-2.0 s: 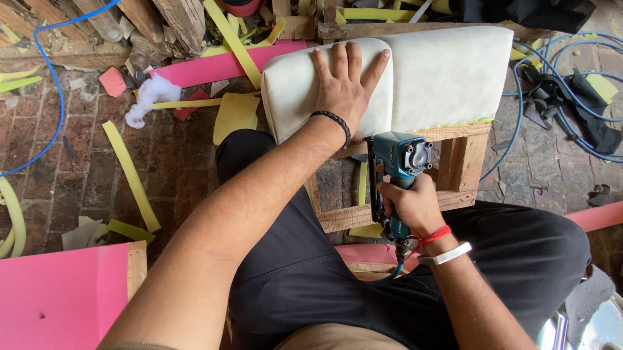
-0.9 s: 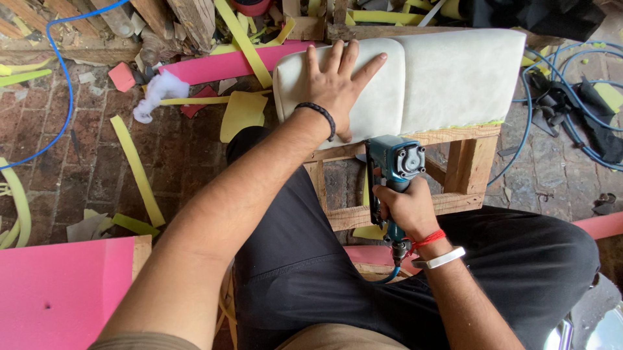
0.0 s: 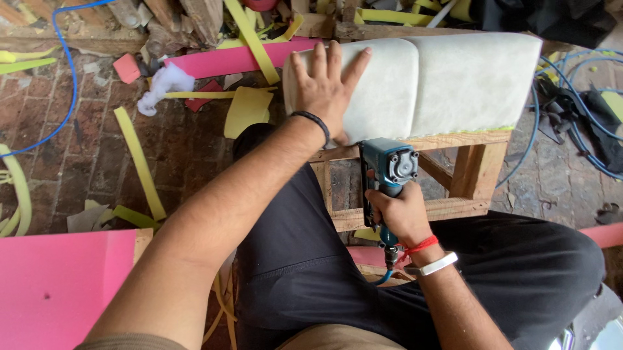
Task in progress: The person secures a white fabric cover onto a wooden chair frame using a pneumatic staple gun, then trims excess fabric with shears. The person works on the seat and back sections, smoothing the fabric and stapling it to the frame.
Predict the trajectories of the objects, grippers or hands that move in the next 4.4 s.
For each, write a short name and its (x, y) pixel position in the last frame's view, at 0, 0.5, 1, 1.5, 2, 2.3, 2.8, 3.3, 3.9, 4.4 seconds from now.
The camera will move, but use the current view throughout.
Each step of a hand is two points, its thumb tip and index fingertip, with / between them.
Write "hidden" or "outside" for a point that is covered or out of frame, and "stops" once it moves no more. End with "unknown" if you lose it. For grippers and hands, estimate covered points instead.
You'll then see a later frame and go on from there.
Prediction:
blue pneumatic staple gun: (387, 183) (377, 180) (371, 178) (377, 181) (364, 179) (360, 179) (355, 180) (347, 182) stops
left hand: (343, 144)/(362, 44) (340, 145)/(365, 46) (327, 134)/(364, 47) (325, 139)/(363, 47) (322, 117)/(369, 49) (320, 136)/(364, 53) (318, 126)/(367, 55) (310, 116)/(364, 57) (312, 108)/(365, 56) (331, 95)/(354, 55)
right hand: (369, 194)/(368, 177) (362, 189)/(359, 179) (353, 191)/(352, 178) (357, 195)/(356, 177) (344, 192)/(342, 175) (342, 191)/(340, 180) (337, 196)/(337, 178) (331, 200)/(335, 205) (327, 200)/(331, 203) (328, 197)/(330, 198)

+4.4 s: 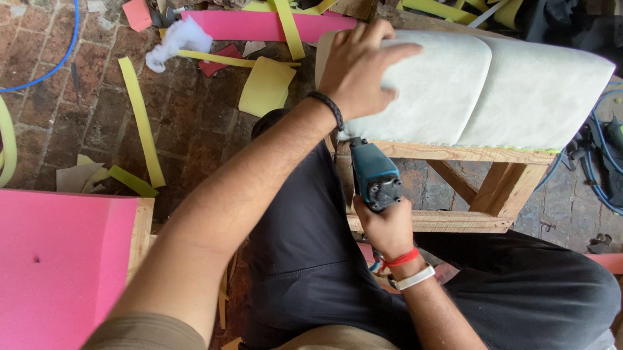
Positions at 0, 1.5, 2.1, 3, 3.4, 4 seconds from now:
blue pneumatic staple gun: (376, 183) (438, 167) (497, 29) (473, 44) (465, 34) (470, 38)
wooden chair frame with white padded cover: (456, 129) (459, 139) (460, 144) stops
left hand: (378, 90)/(415, 50) (385, 61)/(383, 63) (454, 42)/outside unknown
right hand: (358, 199)/(359, 200) (412, 185)/(413, 187) (505, 24)/outside (484, 27)/(476, 35) (466, 34)/(451, 18) (461, 47)/(447, 31)

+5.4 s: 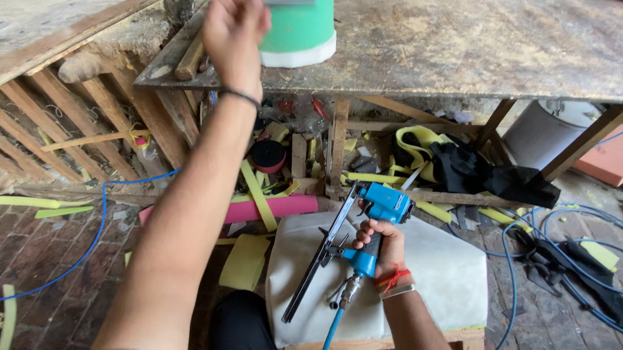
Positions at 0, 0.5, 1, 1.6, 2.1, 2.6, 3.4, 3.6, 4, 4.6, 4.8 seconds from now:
blue pneumatic staple gun: (370, 228) (375, 237) (415, 271) outside outside outside outside outside outside outside outside
wooden chair frame with white padded cover: (382, 287) (382, 287) (382, 287) (382, 287) (382, 287) (382, 287) (382, 287) (382, 287) (388, 312) (379, 301) (379, 302)
strip of metal staples: (290, 3) (327, 198) (345, 228) (469, 318) hidden hidden hidden hidden hidden hidden hidden
left hand: (268, 28)/(262, 25) (302, 193)/(302, 195) (319, 220)/(316, 221) (452, 314)/(437, 304) outside/(492, 324) (406, 317)/(418, 312) (421, 333)/outside (395, 310)/(394, 310) (321, 257)/(313, 249) (315, 246)/(316, 242) (316, 246)/(318, 244)
right hand: (373, 221)/(363, 208) (380, 232)/(368, 209) (422, 277)/(410, 242) outside/(507, 323) outside/(517, 334) outside/(515, 330) outside/(453, 332) outside/(438, 341) outside outside/(299, 348) outside/(306, 346)

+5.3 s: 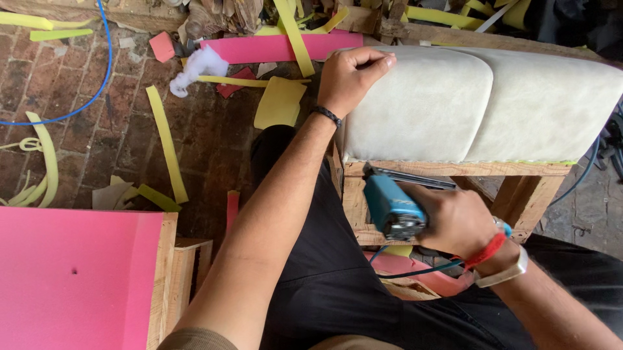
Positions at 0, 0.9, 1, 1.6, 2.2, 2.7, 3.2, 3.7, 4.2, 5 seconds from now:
blue pneumatic staple gun: (397, 204) (589, 161) (586, 162) (599, 159) (586, 152) (581, 157) (600, 145) (598, 145) (622, 151) (612, 157)
wooden chair frame with white padded cover: (462, 141) (448, 138) (450, 138) (451, 137) (426, 138) (432, 137) (409, 134) (422, 141) (431, 139) (410, 142)
left hand: (392, 60)/(389, 63) (350, 43)/(360, 44) (356, 42)/(364, 43) (503, 68)/(458, 60) (497, 157)/(491, 157) (479, 147)/(473, 151) (439, 143)/(440, 144) (453, 161)/(452, 161) (482, 173)/(472, 174) (393, 110)/(389, 118)
right hand: (420, 217)/(404, 179) (562, 149)/(558, 154) (557, 151)/(555, 155) (564, 146)/(559, 149) (543, 146)/(541, 151) (537, 150)/(537, 154) (551, 139)/(547, 144) (556, 140)/(555, 145) (576, 143)/(577, 144) (572, 149)/(571, 151)

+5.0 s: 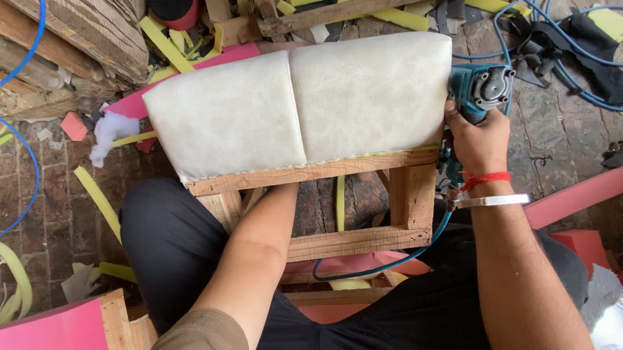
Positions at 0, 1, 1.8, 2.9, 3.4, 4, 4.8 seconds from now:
blue pneumatic staple gun: (474, 107) (586, 88) outside (573, 323) outside stops
wooden chair frame with white padded cover: (307, 146) (313, 141) (313, 118) (313, 118) (313, 114) (316, 125) (323, 174)
narrow white fabric strap: hidden (313, 178) (313, 162) (310, 161) (309, 156) (314, 155) (360, 308)
left hand: (287, 116)/(293, 123) (315, 188)/(301, 197) (325, 189)/(316, 191) (319, 188)/(311, 194) (314, 190)/(313, 192) (347, 194)/(334, 197) (363, 317)/(345, 308)
right hand: (449, 104)/(453, 105) (523, 79)/(536, 76) outside (564, 319)/(601, 308) (334, 214)/(342, 178) (345, 235)/(347, 210) (314, 110)/(314, 99)

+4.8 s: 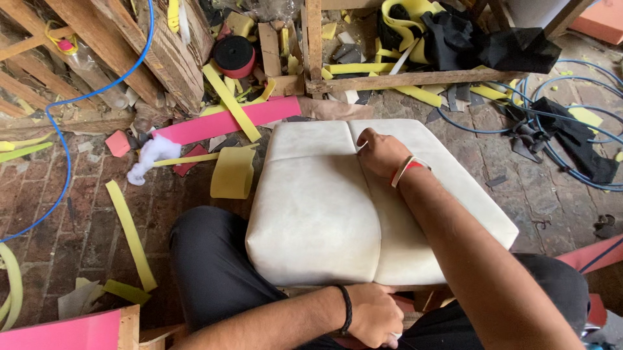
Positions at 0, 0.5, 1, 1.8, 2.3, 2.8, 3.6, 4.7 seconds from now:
wooden chair frame with white padded cover: (370, 204) (374, 204) (372, 206) (371, 199) (369, 199) (367, 203) (371, 201) (369, 172)
narrow white fabric strap: (394, 337) (365, 296) (368, 257) (372, 202) (372, 212) hidden hidden (363, 162)
left hand: (398, 346)/(378, 338) outside (418, 330)/(391, 329) (386, 161)/(383, 168) (389, 171)/(377, 167) (394, 254)/(380, 249) (418, 305)/(396, 306) (394, 104)/(386, 120)
right hand: (362, 152)/(361, 144) (363, 158)/(361, 147) (372, 155)/(363, 140) (393, 118)/(396, 122) (398, 133)/(402, 137) (369, 156)/(365, 144) (369, 158)/(358, 145) outside

